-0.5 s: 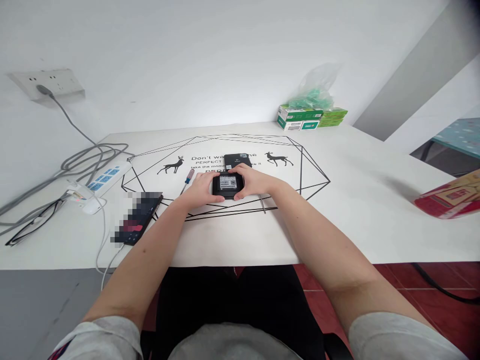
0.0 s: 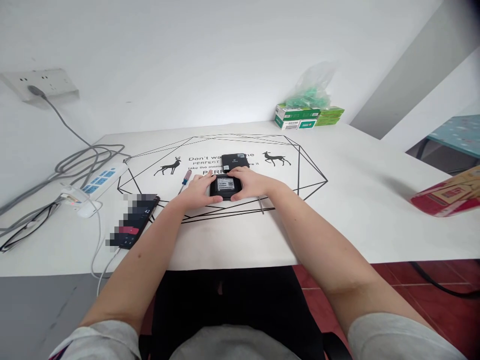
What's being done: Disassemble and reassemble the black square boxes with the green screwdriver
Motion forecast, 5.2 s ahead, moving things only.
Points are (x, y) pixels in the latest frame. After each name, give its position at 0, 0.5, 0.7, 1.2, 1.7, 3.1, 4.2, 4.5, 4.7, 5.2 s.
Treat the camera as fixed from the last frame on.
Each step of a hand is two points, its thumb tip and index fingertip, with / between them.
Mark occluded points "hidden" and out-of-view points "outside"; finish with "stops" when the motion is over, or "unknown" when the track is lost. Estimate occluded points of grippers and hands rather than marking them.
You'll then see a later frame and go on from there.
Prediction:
green and black screwdriver: (259, 202) (259, 202) (259, 202) (260, 192) (222, 165) (234, 162) (234, 163) (234, 163) (236, 160) (221, 171)
left hand: (222, 198)/(217, 178) (217, 194)/(217, 178) (218, 195)/(218, 180) (196, 178)/(197, 178) (196, 179)/(205, 176) (209, 180)/(216, 179) (212, 181)/(217, 179) (212, 181)/(217, 179) (205, 181)/(211, 174) (196, 185)/(204, 177)
right hand: (232, 201)/(225, 178) (230, 194)/(225, 175) (229, 195)/(225, 177) (244, 185)/(256, 181) (226, 159)/(231, 158) (241, 153)/(246, 154) (239, 154)/(244, 154) (239, 153)/(245, 154) (242, 151)/(248, 153) (220, 173)/(223, 164)

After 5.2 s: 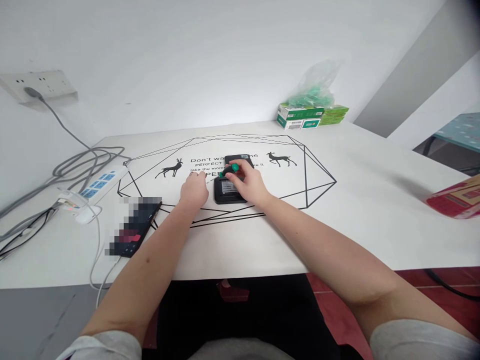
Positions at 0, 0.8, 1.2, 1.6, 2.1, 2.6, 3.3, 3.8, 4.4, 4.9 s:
green and black screwdriver: (227, 173) (237, 166) (243, 169) (241, 171) (241, 170) (242, 170) (248, 169) (250, 195) (252, 191) (258, 194)
left hand: (199, 187)/(207, 180) (203, 184)/(211, 182) (210, 185)/(215, 184) (219, 195)/(219, 196) (216, 194)/(216, 197) (216, 191)/(215, 199) (213, 187)/(214, 189) (219, 186)/(214, 187) (215, 182)/(209, 182) unknown
right hand: (225, 175)/(228, 166) (242, 157)/(247, 154) (248, 159)/(250, 153) (247, 161)/(248, 154) (246, 160)/(248, 154) (247, 158)/(249, 154) (250, 157)/(252, 154) (240, 178)/(246, 183) (242, 172)/(247, 176) (245, 179)/(249, 183)

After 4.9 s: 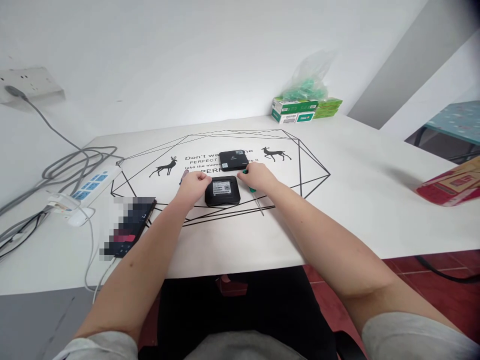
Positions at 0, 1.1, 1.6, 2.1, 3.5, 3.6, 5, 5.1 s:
black square box with white label: (222, 191) (223, 191) (224, 191) (231, 190) stops
green and black screwdriver: (253, 190) (253, 196) (253, 196) (252, 182) (245, 159) (248, 158) (245, 159) (245, 160)
right hand: (240, 175)/(244, 179) (235, 178)/(232, 183) (235, 179)/(230, 185) (246, 175)/(246, 167) (245, 147)/(244, 139) (243, 149)/(248, 138) (242, 150)/(245, 144) (246, 148)/(242, 143)

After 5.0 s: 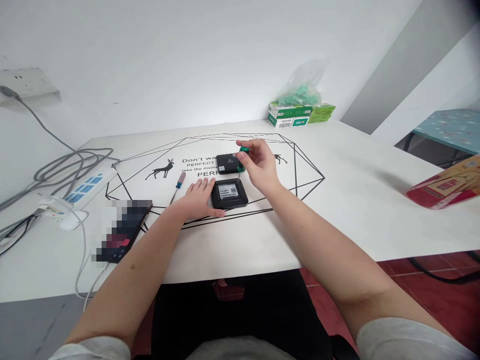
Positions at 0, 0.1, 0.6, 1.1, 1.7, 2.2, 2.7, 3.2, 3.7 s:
green and black screwdriver: (241, 163) (241, 163) (241, 163) (242, 160) (223, 176) stops
right hand: (239, 154)/(242, 148) (242, 152)/(239, 147) (235, 156)/(236, 146) (241, 155)/(241, 137) (223, 173)/(218, 154) (221, 176)/(214, 157) (223, 175)/(212, 164) (226, 168)/(219, 161) (222, 173)/(221, 164)

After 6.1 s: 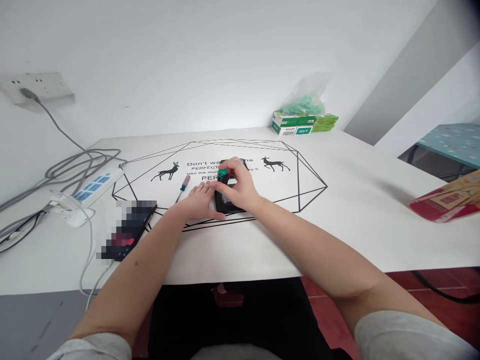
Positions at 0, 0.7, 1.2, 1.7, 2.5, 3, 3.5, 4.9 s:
green and black screwdriver: (223, 183) (230, 169) (226, 171) (227, 172) (226, 171) (228, 171) (226, 172) (257, 193)
left hand: (226, 218)/(219, 181) (232, 222)/(223, 186) (231, 222)/(220, 184) (231, 222)/(220, 184) (231, 222)/(222, 184) (231, 222)/(221, 185) (231, 222)/(222, 184) (239, 219)/(238, 187)
right hand: (210, 182)/(214, 170) (228, 162)/(229, 150) (232, 160)/(222, 154) (228, 160)/(228, 156) (232, 160)/(220, 152) (225, 163)/(229, 157) (230, 164)/(224, 155) (247, 184)/(244, 180)

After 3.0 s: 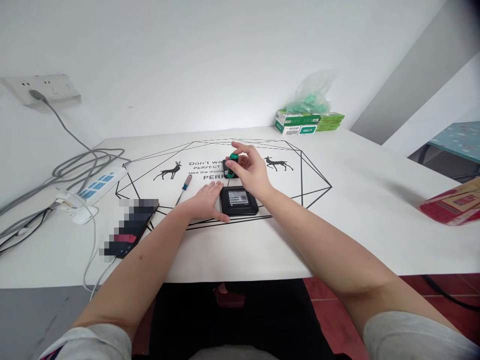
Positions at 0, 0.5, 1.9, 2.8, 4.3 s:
black square box with white label: (239, 201) (239, 200) (237, 200) (206, 175) (210, 168)
green and black screwdriver: (231, 170) (228, 171) (260, 193) hidden hidden
left hand: (233, 221)/(223, 184) (234, 221)/(224, 183) (241, 218)/(241, 187) (194, 172)/(197, 165) (207, 176)/(205, 173)
right hand: (227, 162)/(232, 156) (233, 163)/(226, 154) (250, 184)/(247, 180) (236, 190)/(238, 187) (235, 191)/(238, 186)

